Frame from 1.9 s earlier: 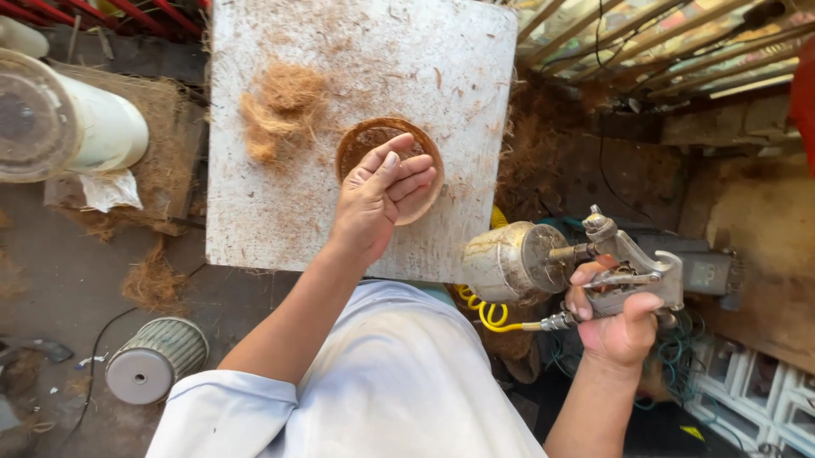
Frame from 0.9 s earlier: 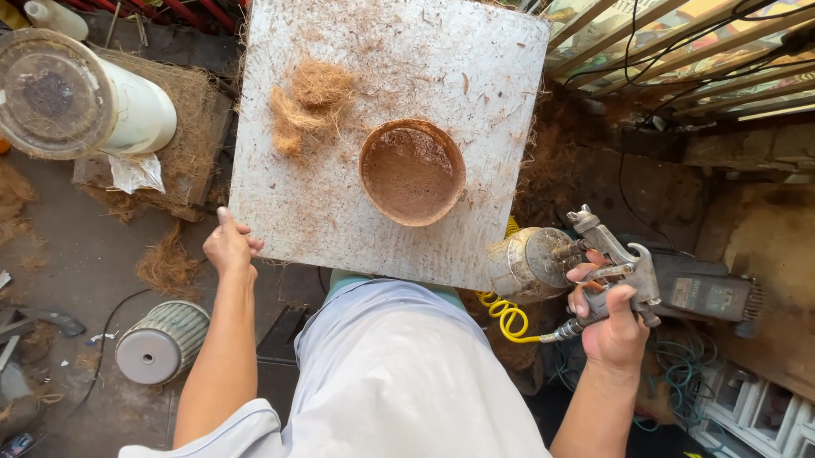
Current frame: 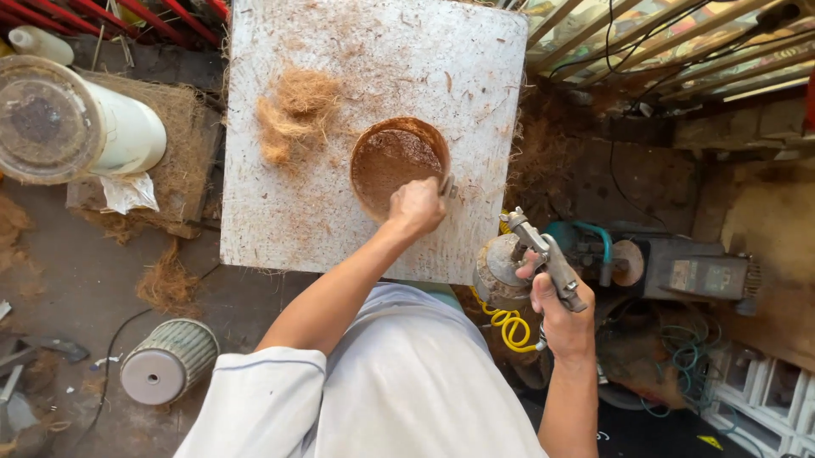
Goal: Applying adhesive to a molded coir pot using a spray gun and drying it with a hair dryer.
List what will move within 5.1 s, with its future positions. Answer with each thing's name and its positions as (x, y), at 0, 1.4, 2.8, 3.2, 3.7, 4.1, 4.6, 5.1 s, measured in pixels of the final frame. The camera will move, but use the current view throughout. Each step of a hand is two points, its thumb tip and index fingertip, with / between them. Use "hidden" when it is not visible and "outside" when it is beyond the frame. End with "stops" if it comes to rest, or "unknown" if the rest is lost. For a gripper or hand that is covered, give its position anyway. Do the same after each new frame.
brown molded coir pot: (400, 167) (415, 101) (477, 90) (467, 109) (454, 85) (446, 86) (452, 86) (451, 90)
metal spray gun with canister: (527, 258) (505, 237) (524, 227) (522, 223) (507, 214) (511, 219) (492, 212) (490, 221)
left hand: (442, 206)/(436, 192) (330, 82)/(401, 61) (432, 61)/(484, 74) (453, 98)/(458, 95) (430, 65)/(451, 73) (398, 43)/(455, 68) (394, 47)/(467, 70) (390, 50)/(463, 69)
right hand: (541, 273)/(533, 257) (503, 254)/(507, 245) (519, 228)/(524, 229) (522, 224)/(524, 227) (498, 220)/(504, 226) (501, 222)/(509, 225) (476, 224)/(485, 226) (475, 232)/(483, 234)

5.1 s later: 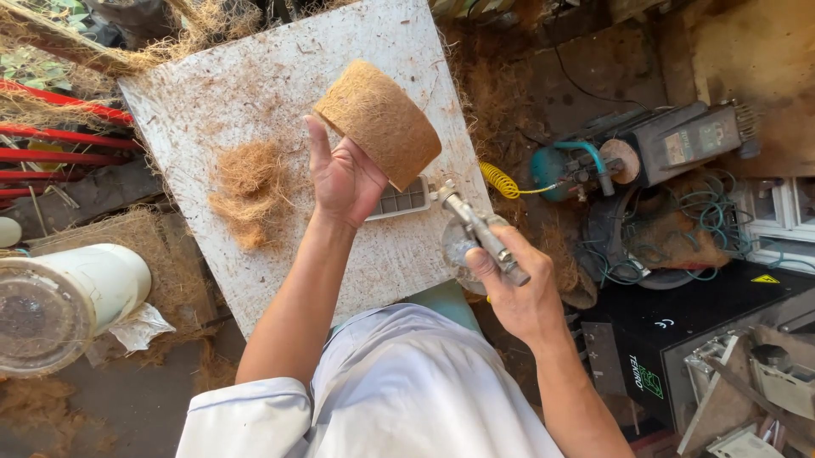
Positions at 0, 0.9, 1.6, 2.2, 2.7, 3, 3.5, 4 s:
brown molded coir pot: (378, 123) (368, 120) (375, 129) (383, 142) (374, 134) (375, 141) (368, 132) (364, 136)
metal spray gun with canister: (476, 234) (476, 235) (476, 232) (478, 233) (473, 231) (479, 233) (464, 240) (511, 206)
left hand: (301, 120)/(379, 100) (309, 120)/(384, 107) (314, 126)/(386, 117) (317, 127)/(381, 115) (314, 127)/(379, 118) (312, 126)/(378, 120) (311, 127)/(379, 115) (344, 133)/(360, 122)
right hand: (467, 253)/(475, 247) (467, 254)/(476, 248) (468, 249)/(479, 241) (474, 248)/(484, 242) (470, 251)/(480, 247) (471, 248)/(479, 245) (456, 260)/(467, 253) (513, 213)/(520, 208)

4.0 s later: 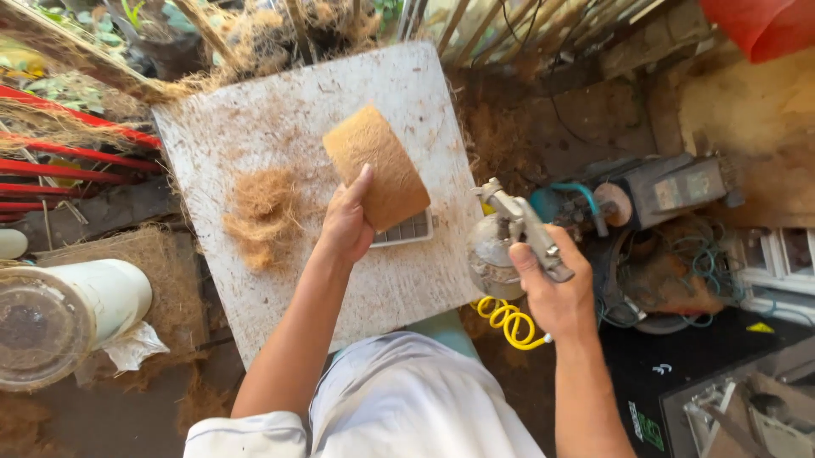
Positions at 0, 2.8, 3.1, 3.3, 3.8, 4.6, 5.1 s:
brown molded coir pot: (378, 169) hidden (430, 220) (432, 207) (435, 218) (404, 231) (416, 228)
metal spray gun with canister: (512, 239) outside outside outside hidden hidden hidden
black hair dryer: hidden outside outside outside (513, 275) (482, 317) (479, 320)
right hand: (514, 245)/(521, 240) outside outside (686, 28)/(697, 14) (525, 336)/(530, 305) (500, 376)/(506, 333) (501, 375)/(507, 333)

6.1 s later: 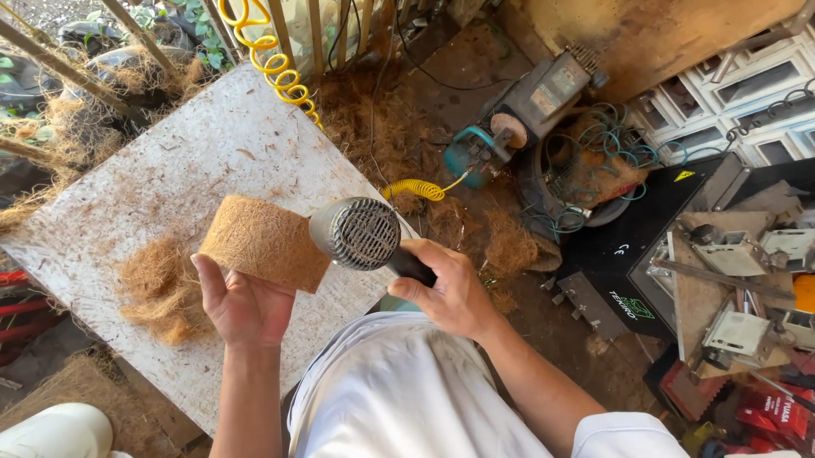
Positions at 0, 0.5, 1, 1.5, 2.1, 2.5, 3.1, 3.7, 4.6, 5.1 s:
brown molded coir pot: (265, 243) (271, 239) (284, 242) (275, 240) (270, 237) (276, 241) (258, 237) (277, 246) (269, 233) (259, 238)
black hair dryer: (362, 237) (361, 229) (357, 223) (354, 231) (336, 256) (352, 232) (358, 238) (341, 251) (333, 227) (325, 229)
left hand: (195, 258)/(251, 215) (203, 256)/(263, 215) (208, 251)/(269, 216) (197, 254)/(262, 216) (202, 253)/(261, 217) (199, 253)/(260, 214) (199, 255)/(261, 213) (209, 254)/(272, 219) (203, 247)/(272, 211) (189, 246)/(256, 209)
right hand: (389, 292)/(390, 260) (386, 287)/(389, 265) (383, 281)/(387, 262) (383, 286)/(385, 262) (374, 298)/(372, 268) (384, 285)/(384, 258) (390, 285)/(394, 263) (376, 288)/(383, 271) (367, 276)/(370, 255) (359, 274)/(366, 252)

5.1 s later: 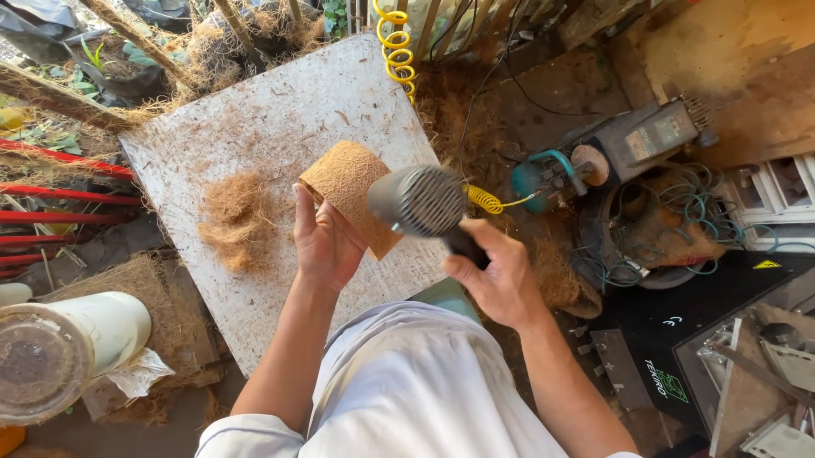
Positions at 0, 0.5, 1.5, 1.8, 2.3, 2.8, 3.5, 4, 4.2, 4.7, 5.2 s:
brown molded coir pot: (352, 196) (362, 198) (366, 193) (372, 194) (376, 197) (382, 205) (382, 203) (374, 210) (369, 216) (376, 203) (345, 209)
black hair dryer: (420, 205) (434, 189) (433, 189) (425, 184) (426, 183) (428, 198) (446, 180) (461, 166) (431, 199) (441, 170) (446, 197)
left hand: (292, 185)/(356, 169) (289, 187)/(354, 170) (301, 193)/(366, 172) (305, 195)/(370, 179) (307, 194)/(371, 176) (306, 196)/(374, 177) (328, 192)/(376, 183) (354, 210)/(370, 204) (335, 199)/(371, 196) (338, 198)/(371, 191) (315, 221)/(339, 196)
right hand: (441, 258)/(451, 239) (448, 249)/(455, 233) (450, 252)/(456, 234) (444, 250)/(452, 231) (444, 250)/(449, 230) (453, 251)/(460, 234) (464, 244)/(468, 227) (474, 228)/(475, 220) (461, 247)/(463, 233) (460, 236)/(464, 220) (477, 246)/(469, 241)

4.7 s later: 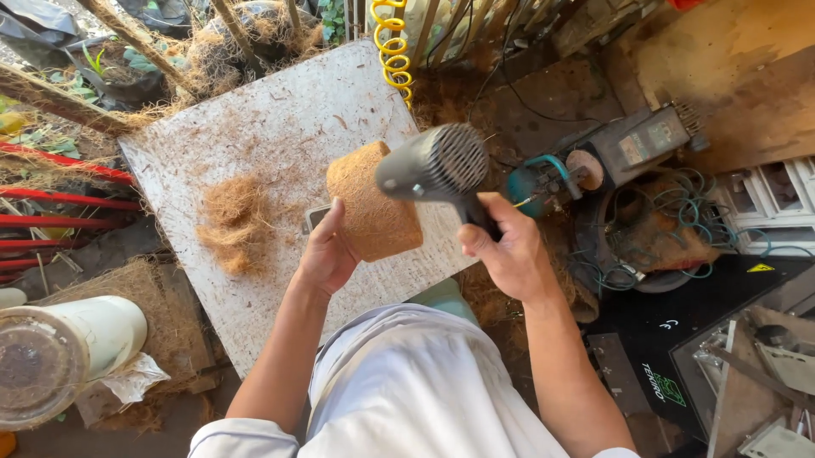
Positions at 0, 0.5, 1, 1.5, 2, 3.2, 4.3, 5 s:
brown molded coir pot: (373, 204) (343, 210) (350, 212) (343, 209) (351, 213) (365, 218) (332, 217) (346, 221)
black hair dryer: (437, 169) (442, 196) (466, 155) (448, 199) (419, 177) (413, 164) (417, 148) (419, 151)
left hand: (336, 198)/(368, 192) (313, 222)/(337, 197) (301, 231)/(327, 199) (308, 196)/(347, 184) (292, 199)/(352, 185) (333, 204)/(365, 199) (308, 242)/(314, 218) (327, 251)/(322, 227)
right hand: (456, 234)/(459, 219) (472, 244)/(464, 239) (486, 208)/(476, 204) (470, 253)/(469, 247) (429, 246)/(434, 233) (430, 229)/(433, 216) (456, 179)/(448, 180) (463, 163)/(456, 171)

